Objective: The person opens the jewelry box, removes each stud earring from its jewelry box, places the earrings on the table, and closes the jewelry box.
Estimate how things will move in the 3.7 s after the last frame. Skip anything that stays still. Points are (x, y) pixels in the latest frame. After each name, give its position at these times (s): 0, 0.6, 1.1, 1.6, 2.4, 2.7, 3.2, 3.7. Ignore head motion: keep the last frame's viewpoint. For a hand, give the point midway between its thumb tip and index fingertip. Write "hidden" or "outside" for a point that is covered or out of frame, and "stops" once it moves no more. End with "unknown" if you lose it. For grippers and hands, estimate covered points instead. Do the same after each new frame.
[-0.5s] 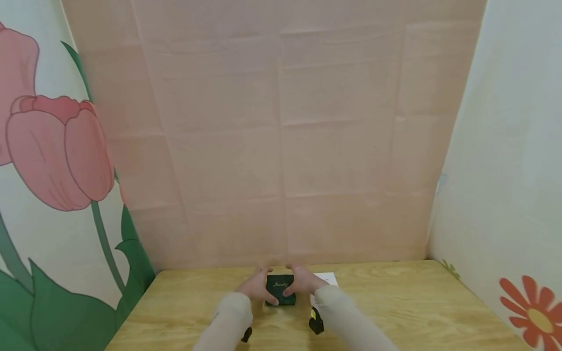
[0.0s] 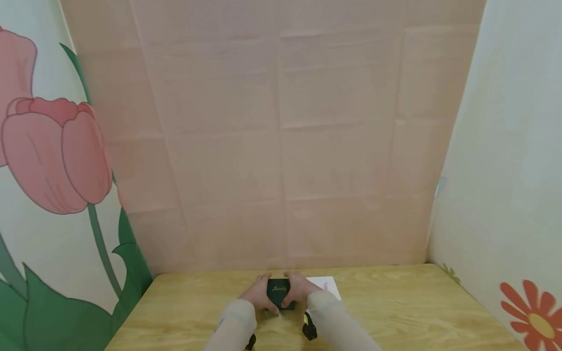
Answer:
dark green jewelry box lid with gold lettering: (278, 291) (277, 291) (284, 278) (293, 273) (296, 274) (297, 274) (297, 275) hidden
dark green jewelry box base with black lining: (280, 306) (280, 307) (286, 295) (294, 292) (295, 293) (296, 293) (296, 294) (301, 294)
left hand: (285, 292) (285, 294) (291, 282) (299, 276) (299, 280) (303, 284) stops
right hand: (537, 296) (535, 299) (537, 303) (308, 278) (313, 279) (314, 279) unknown

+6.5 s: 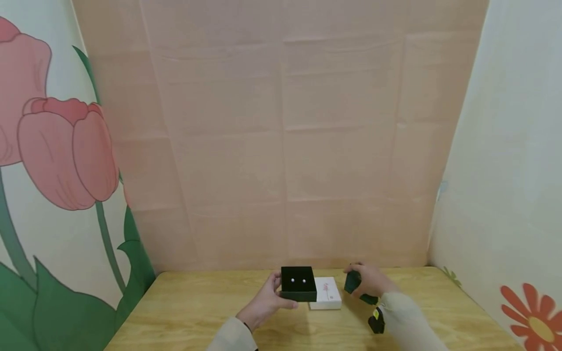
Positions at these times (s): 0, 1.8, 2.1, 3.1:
dark green jewelry box lid with gold lettering: (360, 287) (366, 302) stops
dark green jewelry box base with black lining: (299, 284) (295, 286) (289, 288) (289, 309)
pearl stud earring: (304, 281) (301, 283) (295, 285) (294, 308)
pearl stud earring: (292, 280) (290, 282) (284, 284) (285, 305)
left hand: (303, 289) (300, 290) (293, 293) (291, 313)

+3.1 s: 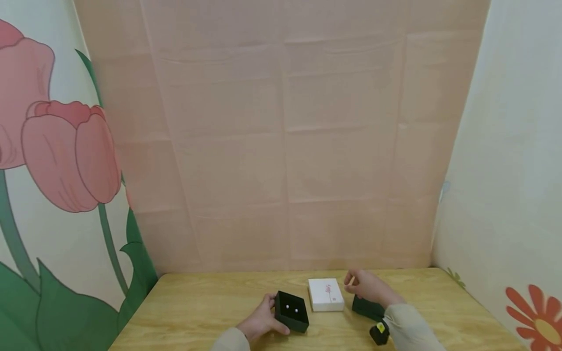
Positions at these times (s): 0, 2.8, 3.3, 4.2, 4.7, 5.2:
right hand: (552, 304) (301, 303) unknown

